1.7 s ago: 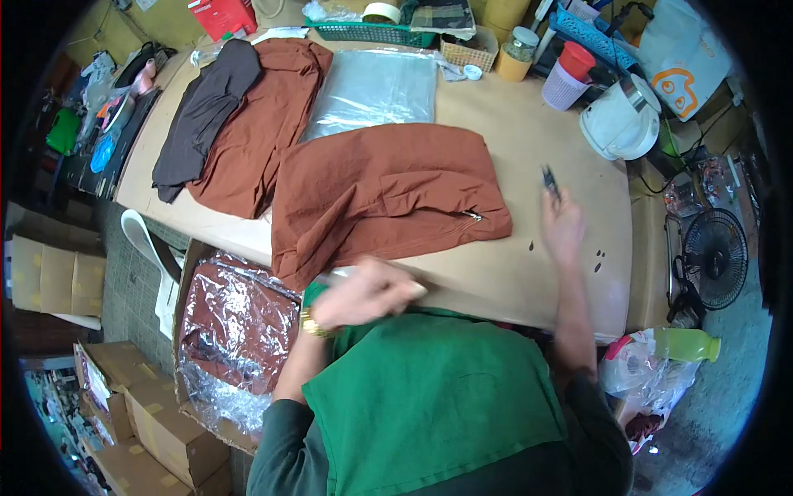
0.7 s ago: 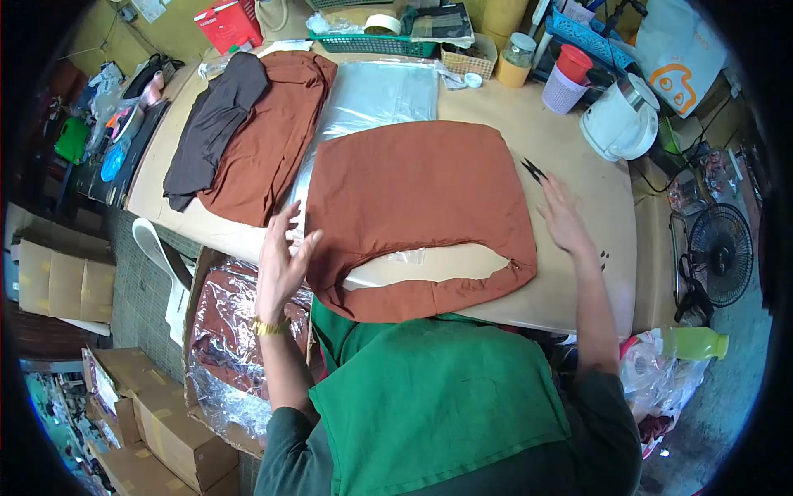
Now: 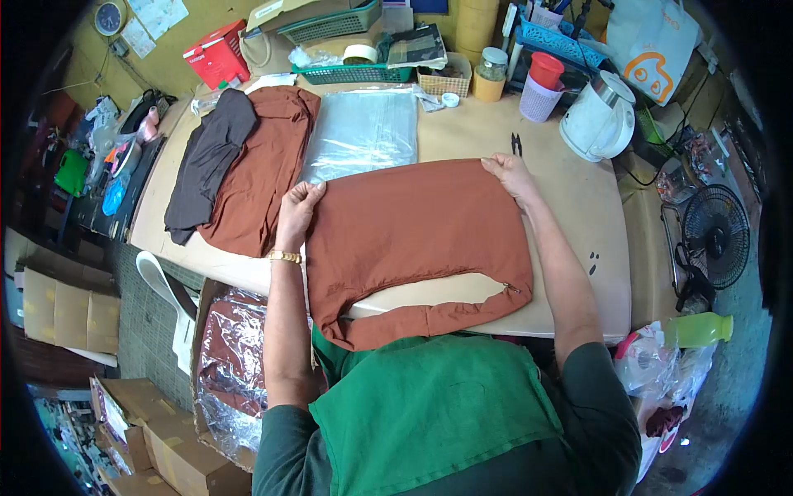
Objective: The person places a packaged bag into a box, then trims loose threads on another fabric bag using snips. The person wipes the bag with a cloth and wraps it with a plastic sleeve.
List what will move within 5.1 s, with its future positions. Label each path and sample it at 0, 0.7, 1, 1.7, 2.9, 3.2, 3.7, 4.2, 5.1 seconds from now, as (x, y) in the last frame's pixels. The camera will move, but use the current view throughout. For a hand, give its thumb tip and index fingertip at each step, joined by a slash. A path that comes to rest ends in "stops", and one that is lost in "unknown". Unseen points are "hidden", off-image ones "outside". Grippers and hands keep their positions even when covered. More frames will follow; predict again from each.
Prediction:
rust-brown fabric shoulder bag: (419, 242) (449, 212) (454, 213) (454, 220) (450, 231) (452, 228) (468, 225) (474, 222) (480, 229)
left hand: (322, 182)/(317, 195) (355, 274)/(348, 263) (358, 257)/(355, 243) (352, 236)/(346, 236) (336, 227)/(339, 235) (343, 225)/(339, 227) (544, 215)/(530, 214) (539, 213)/(529, 211) (541, 228)/(535, 225)
right hand: (482, 159)/(487, 167) (536, 259)/(541, 256) (538, 244)/(542, 236) (529, 240)/(536, 239) (539, 257)/(549, 259) (530, 256)/(546, 252) (538, 260)/(539, 266) (523, 266)/(529, 270) (546, 270)/(550, 276)

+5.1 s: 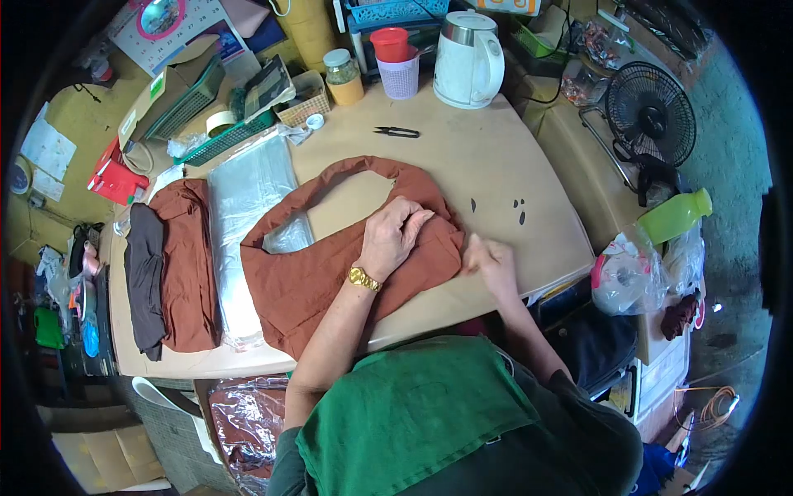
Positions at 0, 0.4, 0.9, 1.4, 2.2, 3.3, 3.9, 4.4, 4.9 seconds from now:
rust-brown fabric shoulder bag: (347, 258) (353, 264) (328, 274) (322, 278) (336, 275) (310, 270) (334, 263) (339, 272) (336, 272)
left hand: (429, 215)/(421, 215) (353, 288)/(331, 268) (279, 344)/(292, 354) (297, 338)/(305, 350) (272, 300)/(264, 298) (397, 233)/(382, 230) (429, 231)/(417, 224) (406, 291)/(387, 252) (283, 339)/(282, 334)
right hand: (460, 249)/(469, 251) (444, 212)/(447, 213) (360, 244)/(363, 232) (256, 293)/(274, 291) (430, 194)/(441, 183) (422, 282)/(436, 285) (430, 264)/(444, 274) (429, 263)/(431, 239) (448, 265)/(447, 260)

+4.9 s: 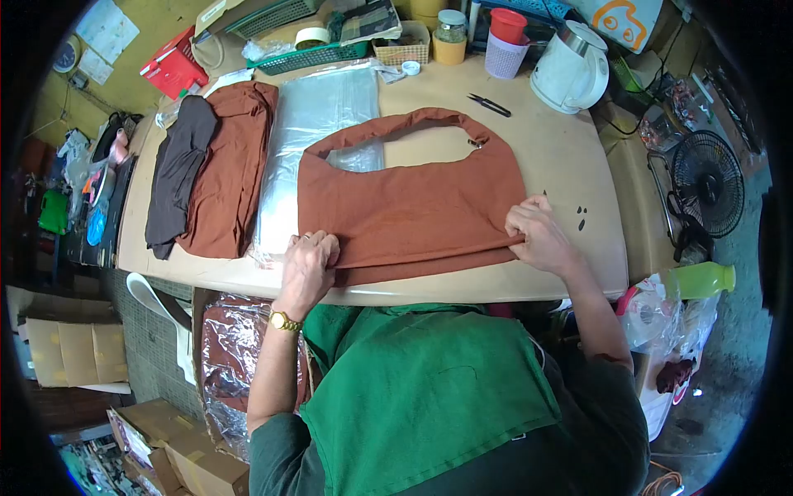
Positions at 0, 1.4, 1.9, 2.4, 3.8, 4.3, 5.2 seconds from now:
rust-brown fabric shoulder bag: (411, 211) (409, 194) (415, 243) (420, 238) (411, 227) stops
small grey wiping cloth: (390, 73) (390, 73) (390, 73) (390, 73) (419, 198) (405, 195) (408, 196)
left hand: (325, 265)/(329, 259) (386, 245)/(360, 203) (363, 262)/(351, 231) (378, 232)/(362, 192) (436, 258)/(418, 209) stops
right hand: (516, 241)/(520, 235) (457, 216)/(464, 173) (467, 266)/(473, 216) (468, 201)/(472, 176) (428, 207)/(419, 203) (415, 199)/(412, 197) (416, 194)/(415, 193)

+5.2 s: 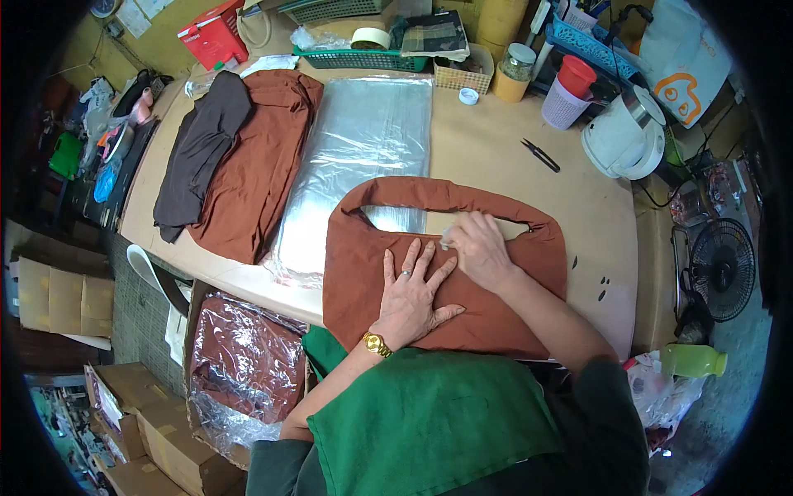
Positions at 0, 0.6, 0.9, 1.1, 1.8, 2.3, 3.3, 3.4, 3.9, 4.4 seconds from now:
small grey wiping cloth: (447, 241) (464, 244) (451, 244) (444, 244) (484, 221) (476, 206) (471, 262) (468, 262) (442, 264) (473, 258)
left hand: (461, 310)/(452, 258) (461, 310)/(452, 259) (461, 310)/(452, 259) (460, 310)/(451, 259) (459, 310)/(452, 259) (443, 262)/(436, 224) (442, 298)/(438, 270) stops
right hand: (456, 242)/(456, 241) (466, 250)/(464, 248) (460, 248)/(458, 247) (454, 248)/(450, 245) (485, 228)/(480, 229) (480, 206)/(483, 205) (471, 259)/(472, 261) (469, 259)/(470, 262) (453, 261)/(451, 266) (471, 260)/(467, 263)

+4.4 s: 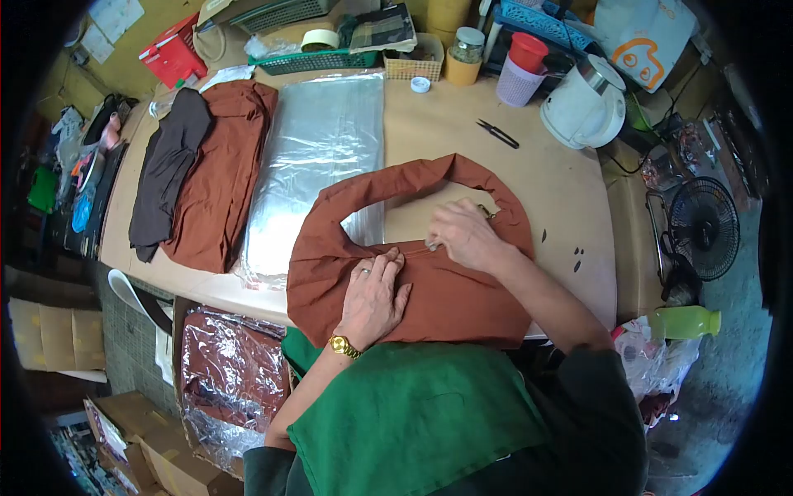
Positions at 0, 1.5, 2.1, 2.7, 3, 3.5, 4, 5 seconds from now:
rust-brown fabric shoulder bag: (415, 273) (443, 280) (442, 283) (446, 283) (447, 283) (451, 281) (448, 279) (409, 268)
small grey wiping cloth: (432, 241) (423, 185) (368, 235) (384, 219) (376, 246) (386, 243) (379, 227) (474, 149)
left hand: (407, 287)/(402, 257) (380, 259)/(376, 225) (377, 259)/(371, 216) (379, 270)/(381, 224) (377, 267)/(375, 222) (375, 263)/(370, 218) (375, 263)/(371, 218) (433, 243)/(429, 221)
right hand: (433, 244)/(429, 247) (417, 178)/(413, 171) (376, 232)/(382, 232) (396, 223)/(395, 222) (386, 245)/(389, 242) (392, 245)/(398, 244) (388, 232)/(388, 229) (459, 173)/(469, 161)

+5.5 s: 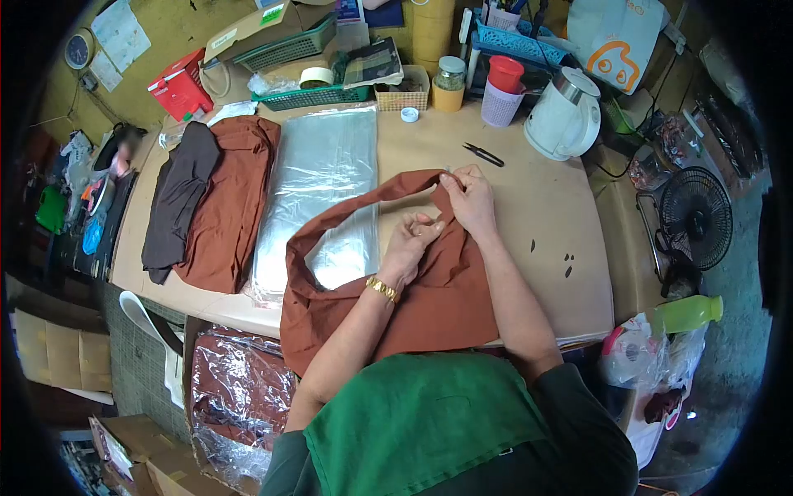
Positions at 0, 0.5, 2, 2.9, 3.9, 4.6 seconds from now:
rust-brown fabric shoulder bag: (396, 288) (399, 295) (386, 302) (393, 299) (405, 283) (413, 288)
small grey wiping cloth: (456, 186) (453, 203) (427, 216) (424, 227) (447, 115) (447, 115)
left hand: (438, 226)/(431, 218) (438, 244)/(422, 214) (432, 246)/(418, 216) (436, 243)/(421, 214) (455, 239)/(449, 221) (327, 224)/(315, 206)
right hand: (442, 179)/(447, 188) (457, 209)/(459, 205) (433, 215)/(438, 217) (442, 214)/(444, 209) (433, 299)/(442, 256) (464, 215)/(480, 202)

